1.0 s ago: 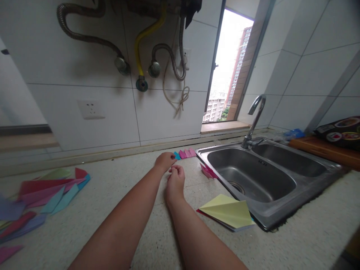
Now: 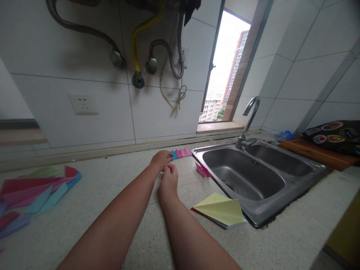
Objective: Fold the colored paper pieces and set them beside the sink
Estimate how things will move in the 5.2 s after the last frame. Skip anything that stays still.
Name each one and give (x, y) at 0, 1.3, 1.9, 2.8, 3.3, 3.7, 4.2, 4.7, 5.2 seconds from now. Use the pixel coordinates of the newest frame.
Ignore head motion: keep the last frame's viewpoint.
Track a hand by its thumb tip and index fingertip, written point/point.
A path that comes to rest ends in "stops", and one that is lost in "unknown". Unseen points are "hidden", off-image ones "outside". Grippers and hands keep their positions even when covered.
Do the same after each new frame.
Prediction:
right hand: (166, 168)/(165, 167) (167, 168)/(165, 167) (165, 168)/(164, 167) (164, 169)/(163, 168) (164, 169)/(163, 168) (165, 168)/(163, 168) (158, 170)/(155, 170) (119, 202)/(117, 204) (110, 214)/(108, 217)

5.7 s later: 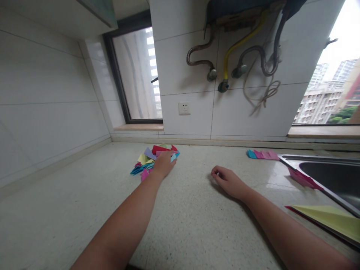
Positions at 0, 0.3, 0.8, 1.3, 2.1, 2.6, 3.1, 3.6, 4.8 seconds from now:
light blue paper boat: (174, 157) (173, 159) (180, 161) (196, 169) (206, 170) (211, 157) (215, 154) (207, 162) (203, 164)
left hand: (177, 160)/(176, 152) (174, 164)/(172, 159) (176, 164)/(178, 162) (192, 169)/(195, 170) (201, 170)/(204, 169) (203, 172)/(203, 170) (206, 179)/(208, 180) (203, 170)/(205, 174) (204, 168)/(203, 167)
right hand: (215, 175)/(213, 177) (214, 175)/(212, 178) (214, 177)/(212, 179) (216, 175)/(213, 174) (217, 173)/(216, 173) (219, 164)/(220, 166) (222, 165)/(222, 163) (217, 167)/(217, 166) (210, 172)/(211, 168)

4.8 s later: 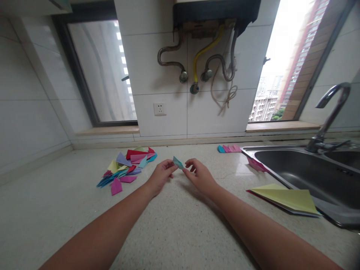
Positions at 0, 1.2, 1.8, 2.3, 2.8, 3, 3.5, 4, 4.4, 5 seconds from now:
light blue paper boat: (178, 163) (183, 172) (183, 171) (184, 170) (182, 169) (182, 170) (179, 165) (178, 164) (182, 159) (185, 155)
left hand: (178, 167)/(178, 166) (182, 172)/(181, 172) (185, 173)/(180, 173) (186, 173)/(182, 172) (183, 171)/(180, 170) (183, 172)/(181, 171) (178, 167)/(176, 166) (177, 166)/(175, 165) (175, 164)/(176, 163) (177, 166)/(178, 166)
right hand: (185, 170)/(186, 166) (184, 172)/(185, 174) (185, 171)/(186, 174) (187, 171)/(187, 173) (185, 171)/(184, 172) (185, 171)/(184, 174) (184, 173)/(184, 173) (185, 175)/(184, 176) (189, 167)/(189, 171) (190, 164)/(191, 169)

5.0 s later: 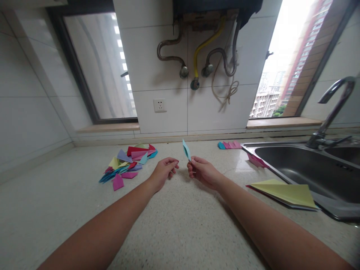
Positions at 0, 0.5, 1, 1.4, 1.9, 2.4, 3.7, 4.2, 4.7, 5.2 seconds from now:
light blue paper boat: (186, 151) (182, 158) (183, 160) (183, 159) (184, 156) (184, 155) (187, 162) (206, 149) (251, 155) (252, 163)
left hand: (177, 162)/(178, 163) (172, 157)/(174, 158) (174, 159)/(175, 158) (175, 159)/(175, 158) (175, 159)/(174, 158) (175, 159)/(174, 157) (178, 163)/(178, 164) (181, 169)/(180, 166) (182, 172)/(183, 170) (183, 174)/(184, 173)
right hand: (191, 160)/(192, 165) (193, 162)/(192, 163) (194, 161)/(193, 162) (195, 161)/(195, 162) (195, 161)/(195, 160) (196, 159)/(194, 158) (200, 165)/(199, 165) (221, 155)/(221, 155) (259, 161)/(261, 161) (261, 166)/(265, 165)

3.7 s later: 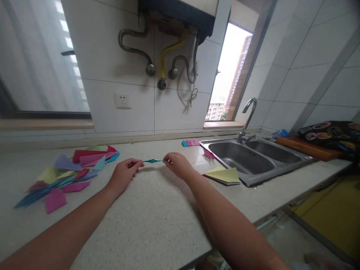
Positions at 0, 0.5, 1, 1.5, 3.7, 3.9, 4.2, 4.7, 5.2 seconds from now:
light blue paper boat: (152, 160) (172, 146) (205, 149) (206, 156) stops
left hand: (143, 162)/(143, 164) (147, 168)/(146, 165) (148, 171)/(149, 170) (148, 173)/(150, 172) (149, 176)/(151, 175) unknown
right hand: (165, 162)/(165, 162) (184, 151)/(184, 152) (210, 153)/(212, 154) (212, 158)/(214, 157) (145, 169)/(145, 168) (140, 163)/(139, 163) (149, 163)/(147, 165) (147, 164)/(145, 167) (147, 164)/(145, 167)

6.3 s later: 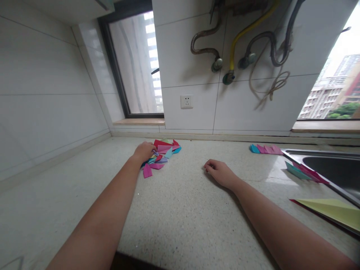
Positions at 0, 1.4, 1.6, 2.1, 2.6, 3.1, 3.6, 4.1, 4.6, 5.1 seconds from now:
lavender paper airplane: (153, 151) (203, 155) (204, 154) (204, 153) (208, 153) (209, 151) (207, 151) stops
left hand: (155, 152)/(157, 152) (198, 157)/(200, 154) (197, 158)/(200, 155) (202, 162)/(208, 160) (203, 165)/(210, 163) (202, 162)/(205, 153) (206, 164)/(205, 163) (205, 163)/(205, 164) (205, 163)/(206, 163) (205, 163)/(205, 160)
right hand: (208, 167)/(205, 169) (213, 160)/(209, 161) (211, 161)/(207, 161) (210, 159)/(207, 164) (209, 159)/(207, 166) (210, 159)/(210, 166) (210, 160)/(210, 166) (209, 161)/(208, 163) stops

